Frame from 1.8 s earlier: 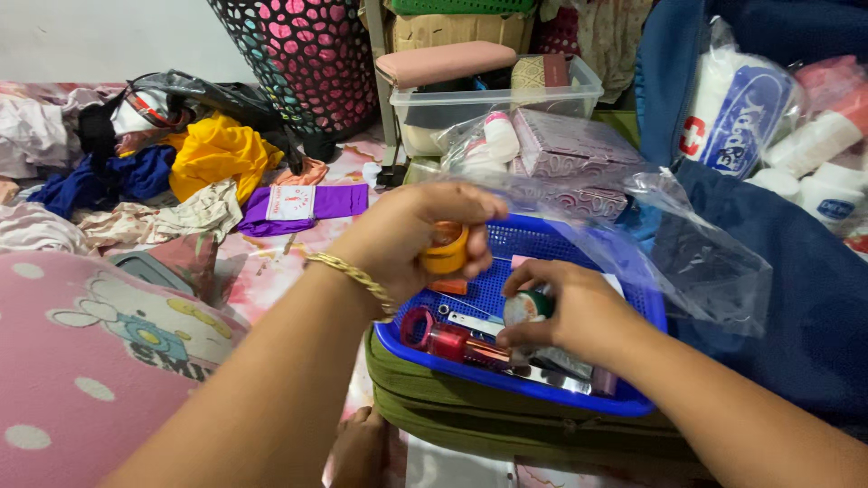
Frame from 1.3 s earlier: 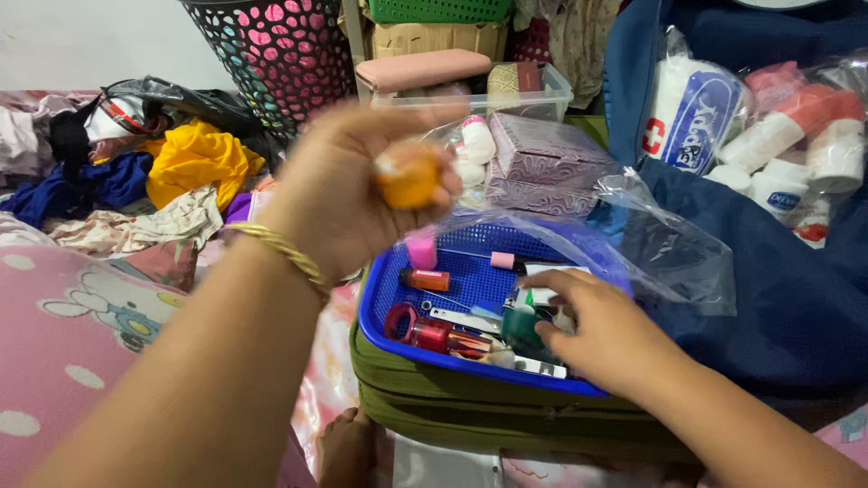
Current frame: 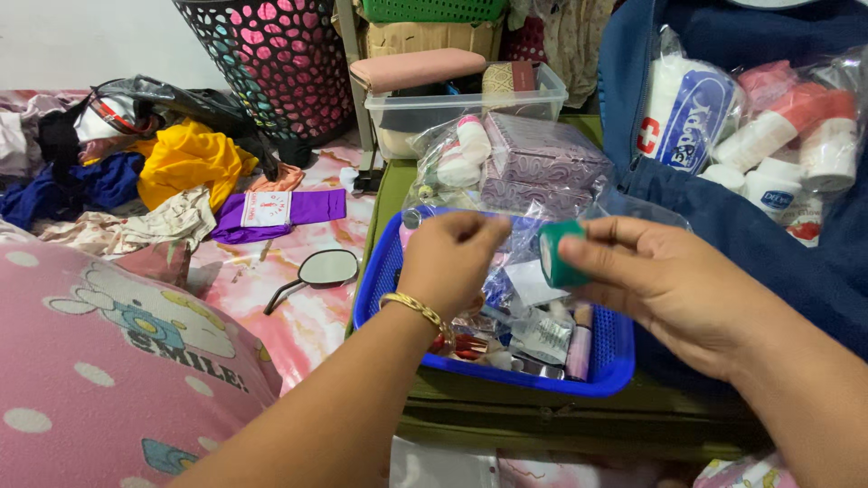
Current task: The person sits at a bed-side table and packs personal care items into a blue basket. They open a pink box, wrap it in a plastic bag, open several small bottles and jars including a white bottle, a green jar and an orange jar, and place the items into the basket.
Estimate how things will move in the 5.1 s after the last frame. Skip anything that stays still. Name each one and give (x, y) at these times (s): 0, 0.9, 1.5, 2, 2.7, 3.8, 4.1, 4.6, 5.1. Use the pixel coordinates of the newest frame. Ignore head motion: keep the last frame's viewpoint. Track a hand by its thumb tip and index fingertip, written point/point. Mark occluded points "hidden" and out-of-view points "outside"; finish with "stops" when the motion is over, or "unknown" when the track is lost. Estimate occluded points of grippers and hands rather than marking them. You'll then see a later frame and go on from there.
small green jar: (562, 253) (549, 210) (526, 223) (566, 227) (567, 230) (572, 232) (579, 232) (578, 240) (586, 240)
clear plastic bag with pink boxes: (526, 201) (515, 172) stops
left hand: (518, 222)/(511, 231) (519, 163)/(551, 241) (513, 172)/(533, 260) (544, 189)/(557, 247) (542, 266)/(570, 191) (551, 235)/(559, 227) (554, 222)/(557, 242) (550, 207)/(562, 236) (570, 226)/(563, 245)
right hand: (581, 244)/(561, 250) (553, 240)/(560, 181) (604, 272)/(621, 177) (593, 281)/(596, 192) (585, 278)/(582, 193) (592, 226)/(575, 210) (624, 194)/(584, 260) (596, 290)/(576, 204) (620, 224)/(590, 247)

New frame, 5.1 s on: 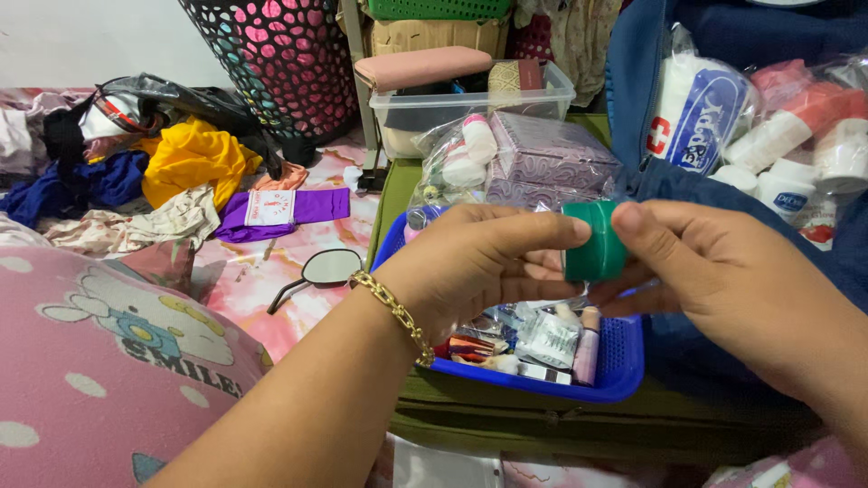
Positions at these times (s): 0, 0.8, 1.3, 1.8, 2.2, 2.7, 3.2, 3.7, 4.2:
small green jar: (594, 241) (597, 250) (571, 241) (573, 228) (554, 224) (562, 221) (564, 218) stops
left hand: (578, 227)/(570, 247) (578, 247)/(580, 243) (566, 220)/(567, 240) (557, 210)/(569, 229) (553, 202)/(559, 224) (557, 203)/(563, 225) (559, 199)/(564, 217) (561, 201)/(566, 225) (559, 197)/(567, 213)
right hand: (628, 224)/(596, 247) (637, 220)/(606, 273) (591, 252)/(587, 233) (590, 235)/(579, 202) (571, 279)/(570, 188) (578, 249)/(576, 210) (577, 239)/(575, 215) (581, 258)/(574, 181) (579, 243)/(584, 205)

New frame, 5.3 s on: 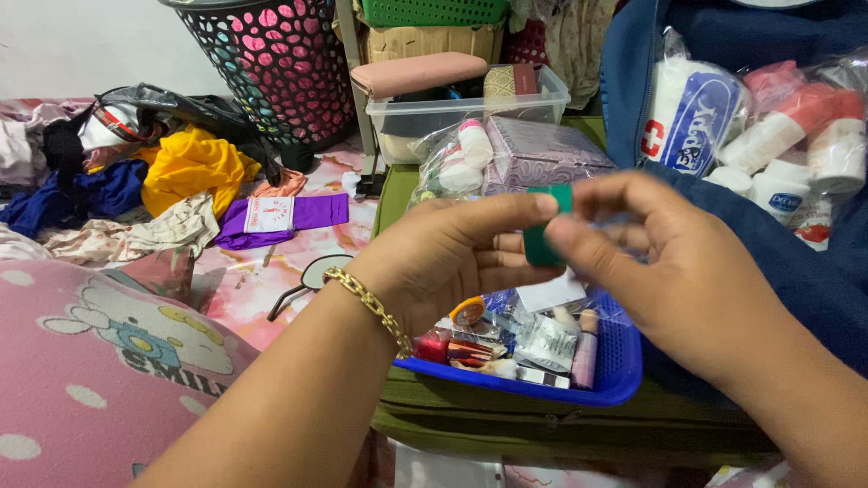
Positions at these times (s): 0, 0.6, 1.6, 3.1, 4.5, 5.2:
small green jar: (547, 226) (548, 228) (542, 225) (464, 190) (529, 210) (531, 202)
left hand: (544, 204)/(557, 224) (547, 207)/(556, 227) (537, 194)/(548, 205) (450, 168)/(471, 177) (530, 179)/(521, 200) (525, 179)/(530, 196)
right hand: (562, 234)/(565, 200) (558, 242)/(558, 221) (560, 271)/(558, 190) (487, 234)/(482, 140) (543, 215)/(537, 186) (539, 245)/(534, 175)

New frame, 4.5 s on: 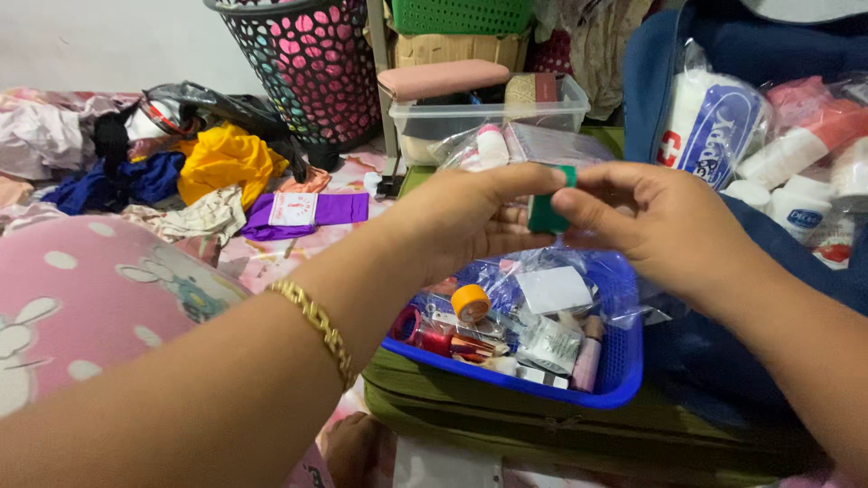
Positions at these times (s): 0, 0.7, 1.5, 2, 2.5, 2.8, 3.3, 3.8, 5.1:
small green jar: (551, 202) (553, 193) (556, 202) (563, 203) (556, 206) (555, 208) (580, 186) (595, 211) (580, 306)
clear plastic bag with pink boxes: (542, 258) (542, 258) (542, 258) (542, 258) (542, 258) (542, 258) (542, 258) (542, 258) (549, 205)
left hand: (553, 171)/(543, 193) (548, 170)/(552, 188) (552, 177)/(557, 196) (559, 182)/(559, 204) (546, 183)/(550, 205) (552, 186)/(549, 204) (576, 185)/(575, 185) (542, 280)/(513, 238) (480, 342)/(447, 316)
right hand: (564, 206)/(559, 181) (560, 233)/(556, 168) (556, 243)/(550, 157) (587, 186)/(566, 185) (581, 208)/(557, 199) (566, 229)/(552, 194) (594, 201)/(572, 186) (605, 202)/(591, 208) (595, 329)/(589, 283)

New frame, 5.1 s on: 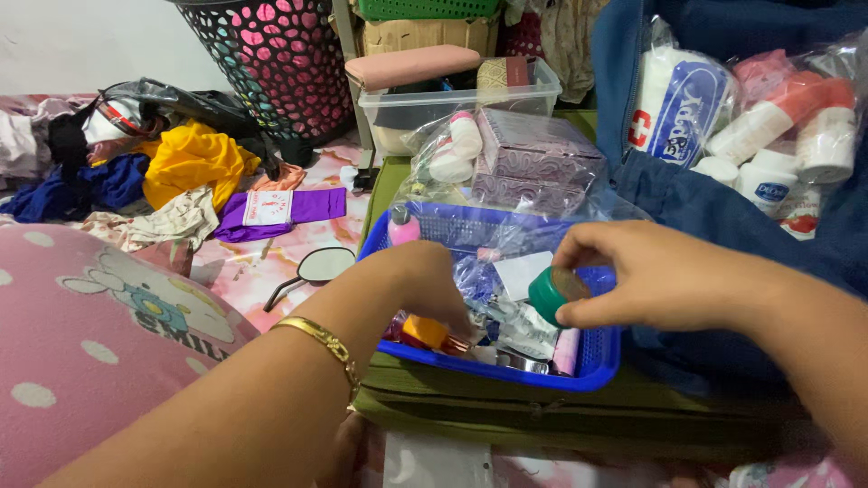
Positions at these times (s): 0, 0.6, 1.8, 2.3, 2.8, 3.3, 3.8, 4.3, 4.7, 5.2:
small green jar: (555, 296) (510, 237) (441, 139) (435, 135) stops
small orange jar: (425, 331) (425, 331) (425, 331) (425, 331) (425, 331) (425, 331) (425, 331) (445, 342) (484, 243) (559, 172)
clear plastic bag with pink boxes: (522, 197) (530, 175) (452, 113) (465, 121) (537, 200) stops
left hand: (460, 336)/(427, 312) (479, 172)/(470, 178) (504, 165)/(499, 162) (496, 163)/(489, 148) (395, 316)/(397, 306) (434, 290)/(408, 277) (408, 347)/(411, 314) (445, 237)/(417, 258) (480, 166)/(482, 194) (555, 168)/(558, 136)
right hand: (570, 317)/(564, 273) (512, 237)/(510, 230) (443, 190)/(444, 181) (457, 199)/(452, 187) (516, 306)/(494, 307) (508, 344)/(468, 307) (476, 353)/(433, 318) (451, 368)/(456, 338) (501, 254)/(500, 230) (573, 207)/(563, 145)

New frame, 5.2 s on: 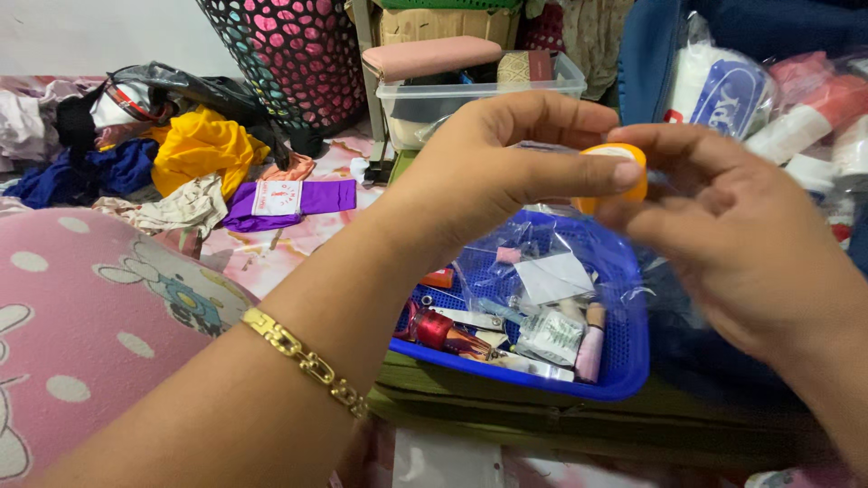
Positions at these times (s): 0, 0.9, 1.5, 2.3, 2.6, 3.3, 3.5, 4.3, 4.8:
small orange jar: (610, 178) (622, 198) (612, 223) (599, 240) (611, 222) (561, 190) (541, 155) (568, 180) (594, 194)
left hand: (607, 174)/(604, 139) (658, 220)/(600, 182) (671, 242)/(608, 189) (648, 264)/(587, 215) (650, 231)/(582, 232) (549, 142)/(569, 193) (508, 128)/(569, 159) (536, 153)/(573, 166) (570, 163)/(587, 188)
right hand: (616, 213)/(606, 147) (671, 162)/(623, 198) (651, 192)/(593, 234) (610, 212)/(607, 254) (641, 201)/(607, 252) (598, 235)/(614, 147) (633, 201)/(667, 122) (611, 235)/(627, 153) (606, 242)/(613, 160)

